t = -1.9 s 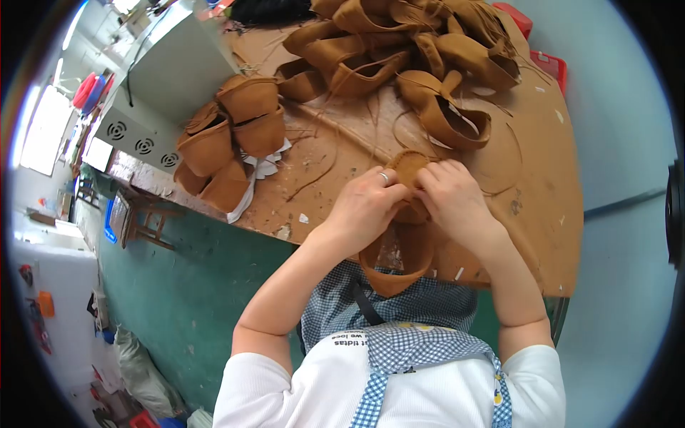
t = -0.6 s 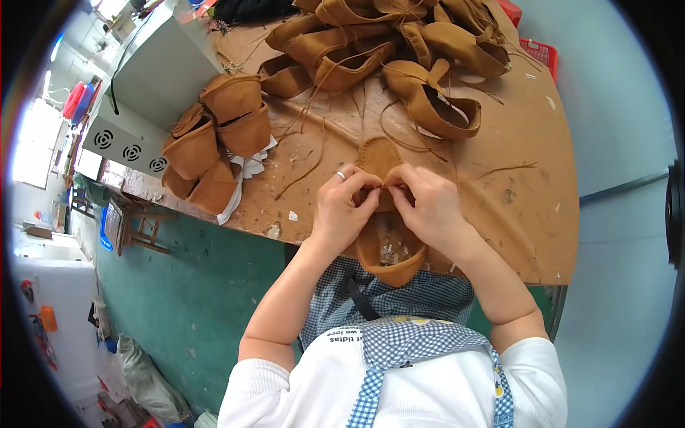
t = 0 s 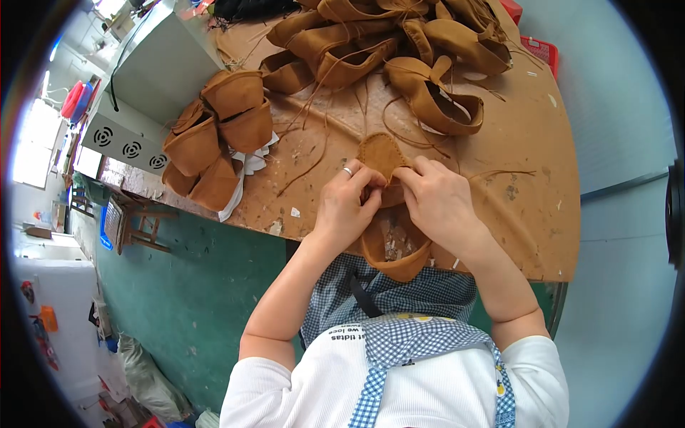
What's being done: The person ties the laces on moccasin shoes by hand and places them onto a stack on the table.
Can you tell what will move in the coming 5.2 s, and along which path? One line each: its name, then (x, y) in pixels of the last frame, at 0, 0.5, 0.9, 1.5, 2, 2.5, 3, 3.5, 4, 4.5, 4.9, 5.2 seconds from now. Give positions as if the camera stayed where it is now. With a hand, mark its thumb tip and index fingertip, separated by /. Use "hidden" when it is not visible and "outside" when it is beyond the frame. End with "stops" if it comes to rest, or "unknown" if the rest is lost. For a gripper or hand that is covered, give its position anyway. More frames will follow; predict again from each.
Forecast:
tan suede moccasin with laces: (391, 208) (390, 207) (393, 204) (366, 216) (356, 217) (359, 215) (358, 213) (361, 216) (360, 215) (359, 215) stops
left hand: (377, 189)/(379, 182) (376, 192)/(378, 185) (376, 191)/(380, 183) (347, 210)/(348, 201) (348, 210)/(342, 205) (342, 204)/(338, 197) (340, 201)/(336, 196) (334, 201)/(337, 196) (345, 200)/(342, 195) (347, 196)/(344, 190) (257, 157)/(254, 159) (320, 185)/(315, 180)
right hand: (406, 187)/(403, 181) (404, 175)/(401, 166) (388, 176)/(393, 174) (379, 183)/(385, 174) (366, 184)/(366, 174) (459, 186)/(459, 182) (582, 163)/(586, 161) (373, 190)/(373, 189) (372, 196)/(366, 192) (365, 197)/(367, 192) stops

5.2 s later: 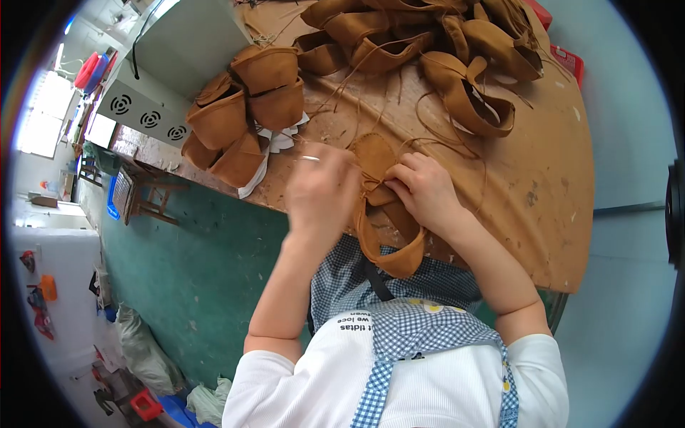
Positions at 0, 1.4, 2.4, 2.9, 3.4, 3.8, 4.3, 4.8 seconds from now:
tan suede moccasin with laces: (383, 203) (378, 207) (381, 205) (414, 207) stops
left hand: (352, 171)/(348, 165) (368, 196)/(361, 191) (375, 199)/(365, 197) (399, 198)/(385, 177) (399, 198)/(380, 170) (399, 198)/(379, 169) (392, 183)/(386, 162) (378, 174)/(374, 181)
right hand: (391, 184)/(392, 178) (368, 178)/(375, 168) (381, 157)/(397, 159) (437, 204)/(448, 195) (432, 199)/(440, 195) (435, 200)/(443, 196) (424, 196)/(431, 178) (421, 195)/(430, 183)

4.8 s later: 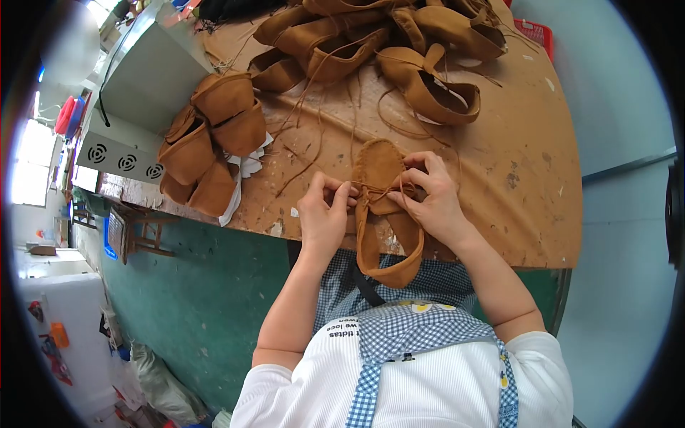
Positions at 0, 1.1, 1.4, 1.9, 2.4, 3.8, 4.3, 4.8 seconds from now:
tan suede moccasin with laces: (385, 211) (242, 86) (177, 135) hidden hidden (174, 122) stops
tan suede moccasin with laces: (428, 86) (428, 86) (428, 86) (428, 86) (428, 86) (390, 187) (387, 207) (389, 205)
left hand: (346, 183)/(343, 191) (245, 180)/(241, 167) (162, 139)/(159, 129) unknown
right hand: (393, 197)/(400, 183) (444, 154)/(436, 148) (423, 171)/(421, 159) (415, 178)/(415, 168) (416, 179)/(415, 169) (385, 163)/(393, 132) (472, 97)/(480, 101) (400, 187)/(403, 175)

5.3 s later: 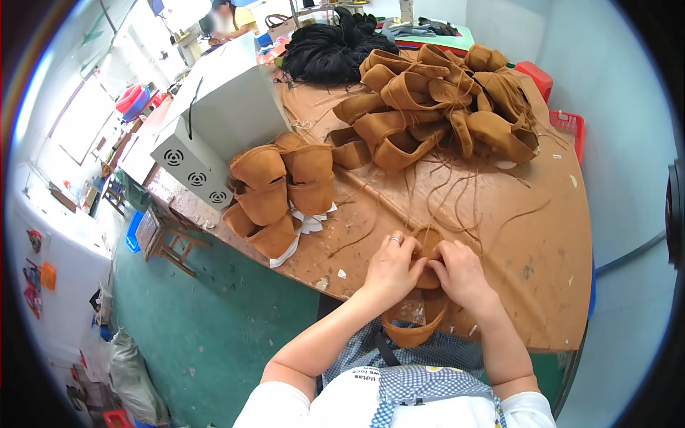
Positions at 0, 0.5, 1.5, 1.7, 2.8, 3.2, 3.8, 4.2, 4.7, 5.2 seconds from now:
left hand: (423, 262)/(415, 248) (421, 265)/(414, 254) (411, 276)/(418, 267) (402, 270)/(415, 257) (409, 264)/(412, 259) (408, 265)/(411, 258) (396, 270)/(400, 264) (403, 275)/(397, 269) (404, 278)/(401, 273) (401, 270)/(399, 264)
right hand: (432, 265)/(437, 258) (436, 264)/(436, 258) (436, 259)/(435, 256) (433, 257)/(434, 253) (426, 268)/(427, 266) (422, 266)/(422, 260) (419, 252)/(424, 248) (418, 255)/(424, 250) (419, 246)/(428, 246) (488, 282)/(488, 276)

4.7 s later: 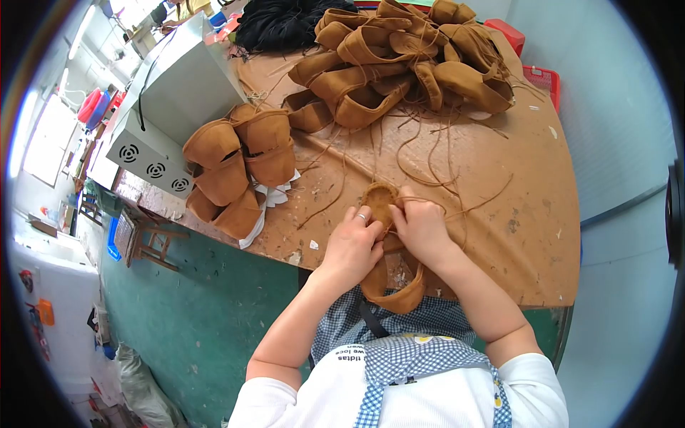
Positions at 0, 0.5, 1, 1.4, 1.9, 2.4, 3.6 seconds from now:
left hand: (380, 242)/(376, 237) (376, 234)/(372, 228) (374, 235)/(371, 230) (372, 233)/(368, 229) (376, 234)/(379, 229) (378, 232)/(380, 225) (372, 228)/(371, 225)
right hand: (393, 206)/(403, 206) (473, 240)/(472, 232) (534, 179)/(535, 177) (461, 213)/(459, 209) (412, 228)/(409, 225) (405, 232)/(402, 227) (400, 234)/(398, 229)

